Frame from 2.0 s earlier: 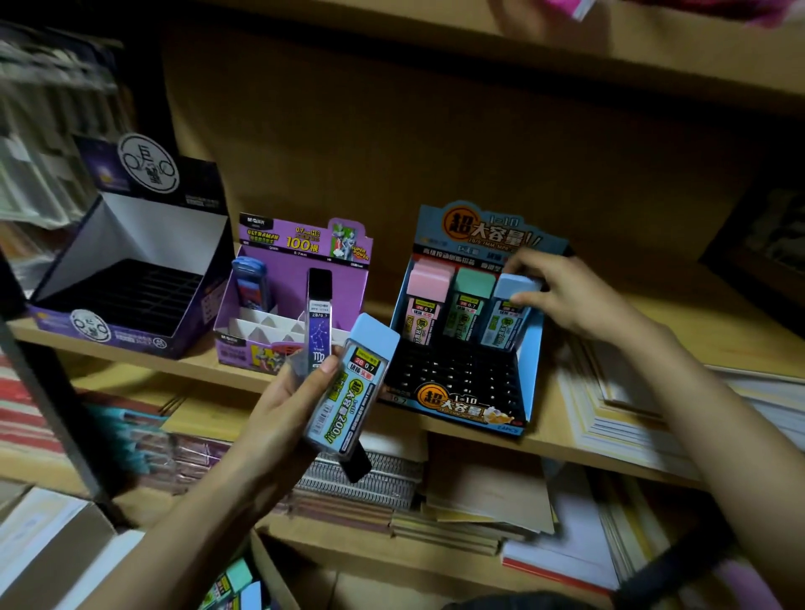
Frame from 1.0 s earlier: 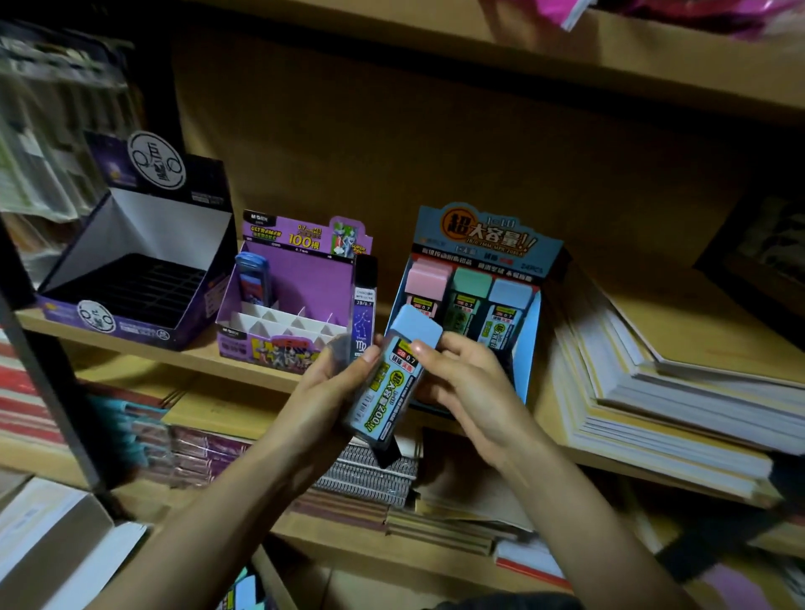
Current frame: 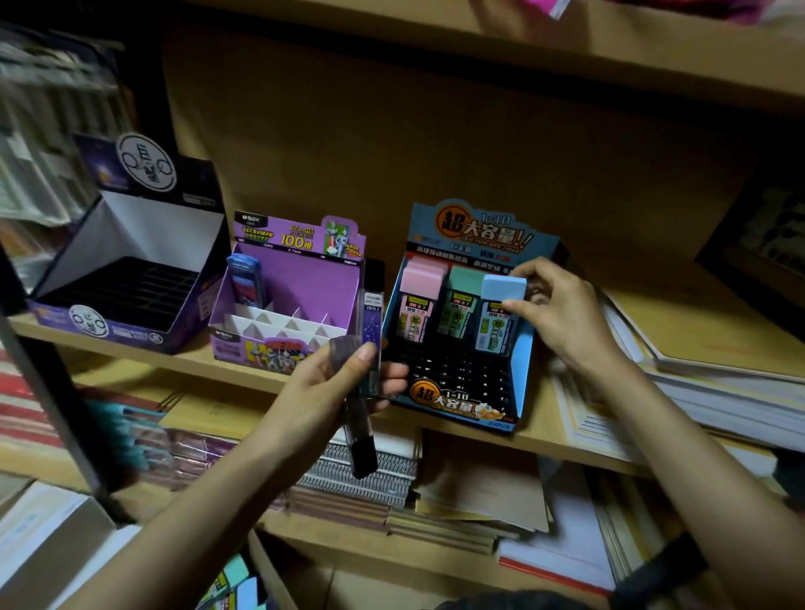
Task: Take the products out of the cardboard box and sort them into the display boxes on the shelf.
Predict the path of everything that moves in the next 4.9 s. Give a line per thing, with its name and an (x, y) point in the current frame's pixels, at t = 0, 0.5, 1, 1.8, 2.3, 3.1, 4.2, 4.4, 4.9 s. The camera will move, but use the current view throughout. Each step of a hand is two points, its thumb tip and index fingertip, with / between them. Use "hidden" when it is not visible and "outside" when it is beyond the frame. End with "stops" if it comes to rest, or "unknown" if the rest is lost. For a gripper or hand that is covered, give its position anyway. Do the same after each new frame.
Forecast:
slim purple lead tube with black cap: (371, 325) (368, 334) (328, 355) (271, 371) (288, 374) (130, 237) stops
slim blue lead tube with black cap: (355, 413) (353, 423) (307, 450) (138, 339) (194, 340) outside outside (38, 374) (210, 218)
black and dark purple display box: (130, 267) (130, 267) (130, 267) (146, 266) (185, 275) (204, 278) stops
light purple display box with white dividers: (289, 304) (289, 304) (289, 304) (306, 291) (325, 294) (338, 292) stops
left hand: (370, 352)/(386, 349) (370, 357)/(386, 360) (323, 376)/(352, 366) (136, 347)/(136, 308) (198, 340)/(187, 313) outside outside outside (100, 300)/(43, 261)
right hand: (503, 301)/(509, 276) (506, 312)/(518, 290) (338, 315)/(332, 318) (264, 335)/(271, 336) (284, 335)/(296, 333) (141, 200)/(135, 198) outside (12, 367)/outside (183, 182)/(186, 178)

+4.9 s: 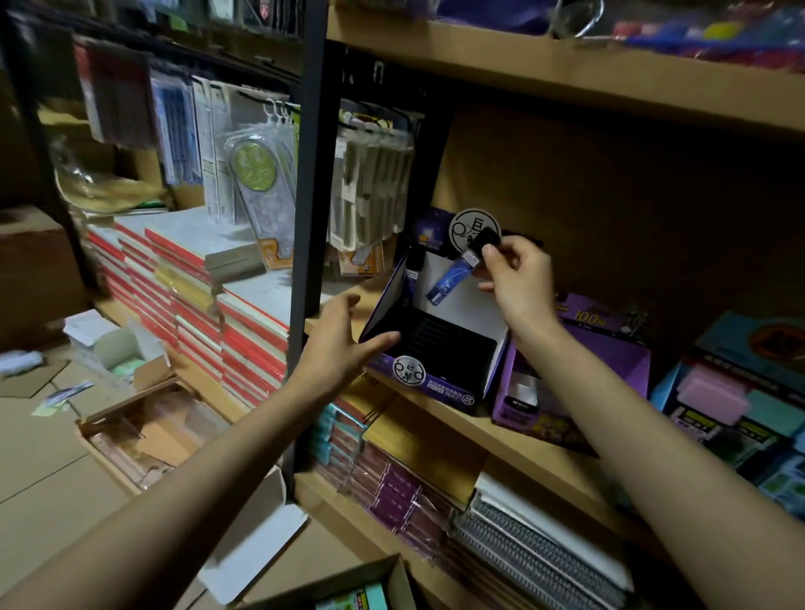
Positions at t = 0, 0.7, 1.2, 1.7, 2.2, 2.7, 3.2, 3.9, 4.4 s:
slim blue lead tube with black cap: (460, 268) (430, 284) stops
left hand: (397, 333)/(359, 288) (399, 354)/(381, 313) (316, 423)/(319, 409) outside outside outside outside outside outside
right hand: (487, 245)/(483, 240) (440, 267)/(439, 273) (412, 332)/(418, 318) outside outside outside outside outside outside

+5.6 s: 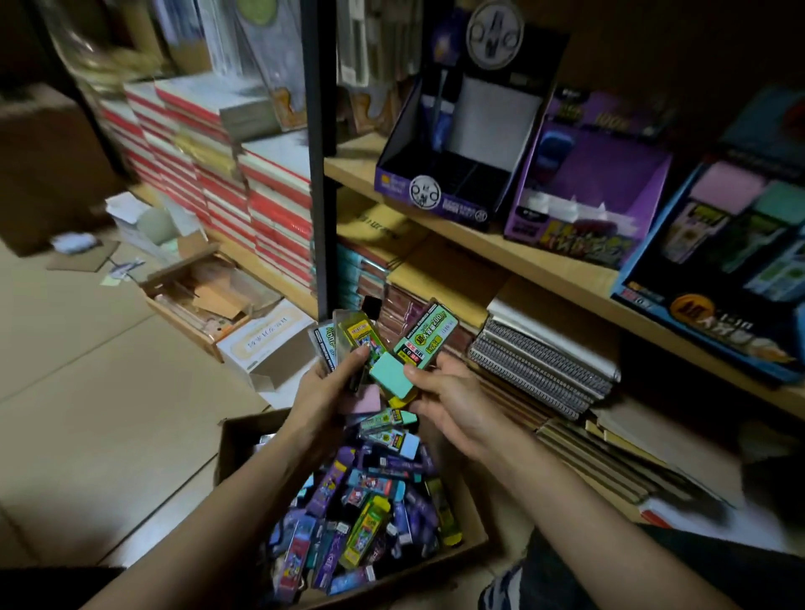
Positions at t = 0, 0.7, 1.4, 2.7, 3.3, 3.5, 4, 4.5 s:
green-capped wide lead case: (414, 350) (478, 195) (703, 180) (765, 222) (765, 214) stops
yellow lead case: (369, 348) (350, 215) (476, 196) (520, 222) (526, 224) (524, 220) (616, 139) (600, 155)
slim black and red lead tube: (367, 314) (350, 192) (475, 177) (528, 194) (538, 190) (532, 187) (487, 178) (472, 176)
pink-capped wide lead case: (356, 377) (335, 250) (451, 238) (492, 258) (496, 261) (496, 258) (466, 210) (452, 207)
blue-capped wide lead case: (327, 348) (304, 212) (426, 197) (470, 211) (474, 210) (470, 209) (438, 191) (425, 187)
left hand: (372, 353)/(382, 357) (352, 215)/(355, 226) (477, 202)/(466, 212) (519, 223)/(504, 228) (523, 226)/(511, 230) (523, 219)/(517, 225) (491, 211)/(484, 203) (480, 204)/(469, 202)
right hand: (401, 369)/(404, 357) (487, 220)/(479, 201) (722, 155)/(751, 129) (766, 209)/(773, 185) (714, 197)/(720, 171) (525, 231)/(531, 224) (606, 183)/(622, 147) (607, 160)/(603, 144)

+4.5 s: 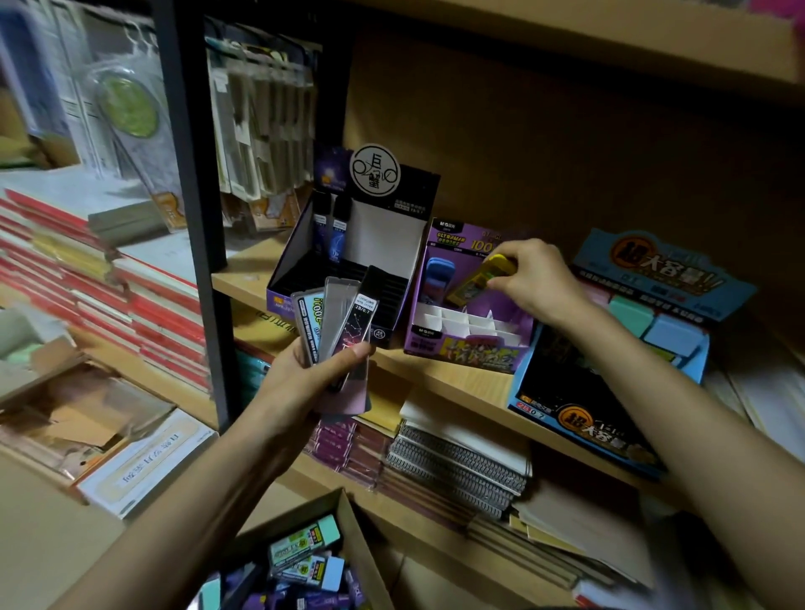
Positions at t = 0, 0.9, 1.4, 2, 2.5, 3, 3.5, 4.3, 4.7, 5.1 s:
yellow lead case: (479, 280) (461, 294) stops
slim black and red lead tube: (357, 325) (362, 331) (345, 244) (352, 235) stops
pink-capped wide lead case: (342, 348) (341, 356) (265, 333) (238, 319) (242, 322) (297, 353) (328, 367) (303, 339) (346, 371) (369, 373)
blue-capped wide lead case: (312, 331) (312, 340) (218, 319) (183, 304) (187, 306) (248, 345) (290, 378) (256, 337) (342, 413) (357, 437)
left hand: (368, 351)/(362, 336) (371, 363)/(361, 340) (257, 321)/(269, 317) (226, 308)/(242, 303) (228, 313)/(241, 307) (284, 346)/(292, 336) (293, 330)/(326, 331) (279, 331)/(297, 333) (335, 385)/(344, 389) (380, 411)/(384, 379)
right hand: (487, 280)/(482, 266) (383, 296)/(390, 292) (368, 213)/(377, 206) (346, 210)/(355, 194) (353, 229)/(369, 227) (306, 333)/(301, 337) (308, 334)/(322, 340) (314, 371)/(303, 368) (363, 341)/(360, 319) (378, 346)/(391, 328)

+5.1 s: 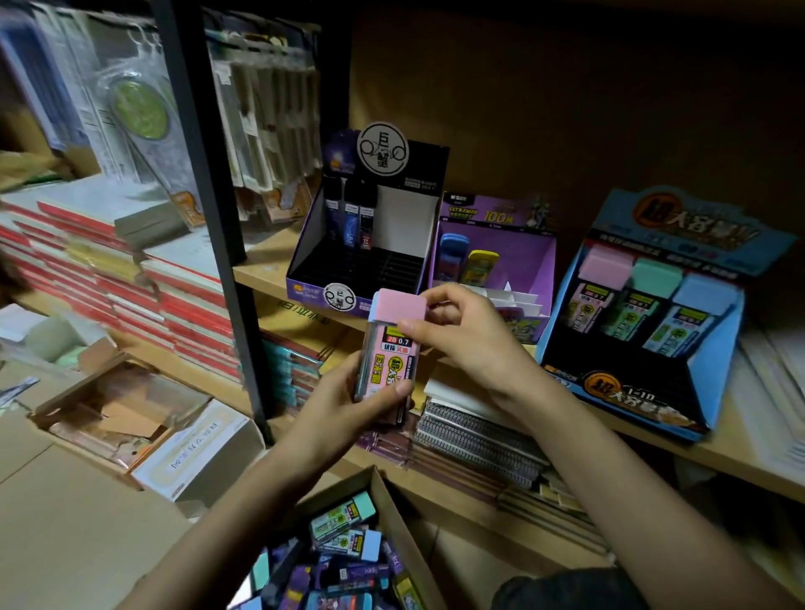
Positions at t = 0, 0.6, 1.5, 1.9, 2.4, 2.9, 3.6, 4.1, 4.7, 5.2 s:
pink-capped wide lead case: (391, 352) (635, 282) (594, 297) stops
blue-capped wide lead case: (384, 413) (431, 361) (448, 366) (593, 318) (711, 321) (692, 323) stops
left hand: (404, 386)/(405, 357) (433, 366)/(441, 355) (450, 372)/(461, 359) (601, 330)/(606, 320) (583, 378)/(545, 335) (585, 379)/(546, 334) (488, 394)/(483, 387) outside outside outside
right hand: (397, 325)/(409, 306) (646, 264)/(665, 237) (613, 282)/(632, 257) (614, 288)/(610, 276) (732, 307)/(747, 292) (709, 305)/(721, 287) (669, 340)/(659, 321) (389, 607)/(389, 596) outside/(367, 591) outside/(361, 607)

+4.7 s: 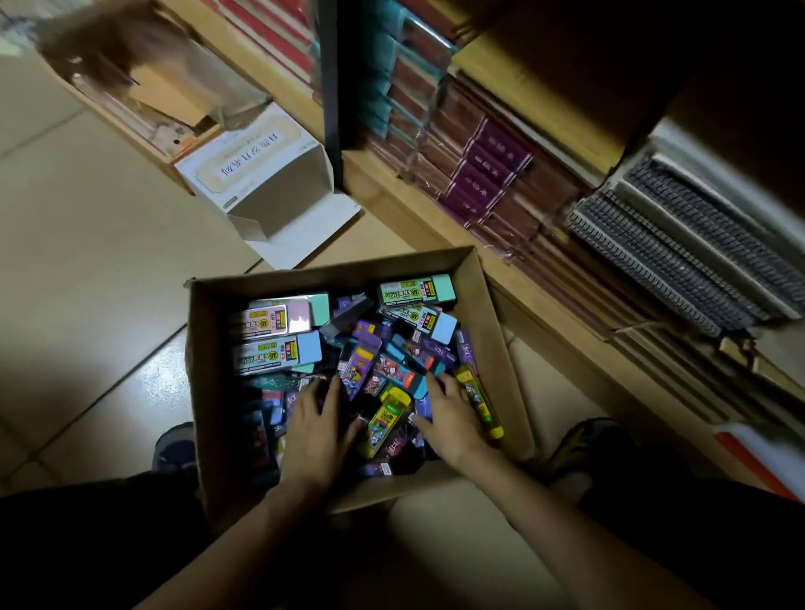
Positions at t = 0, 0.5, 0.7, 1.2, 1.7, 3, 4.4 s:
teal cartoon lead case: (398, 372) (400, 381) (399, 383) (427, 369) (479, 321) (684, 207) outside
slim blue lead tube with black cap: hidden hidden hidden (441, 409) (503, 350) outside outside
bunch of purple and black lead cases: (358, 365) (364, 364) (366, 365) (361, 359) (368, 336) (544, 105) outside
left hand: (360, 415)/(334, 374) (363, 383)/(340, 384) (367, 387)/(341, 379) (357, 368)/(345, 362) (382, 335)/(385, 325) (650, 80)/(602, 97) outside
right hand: (415, 409)/(428, 367) (395, 398)/(419, 378) (392, 388)/(414, 382) (434, 381)/(445, 367) (485, 328)/(492, 309) (739, 186)/(676, 150) outside

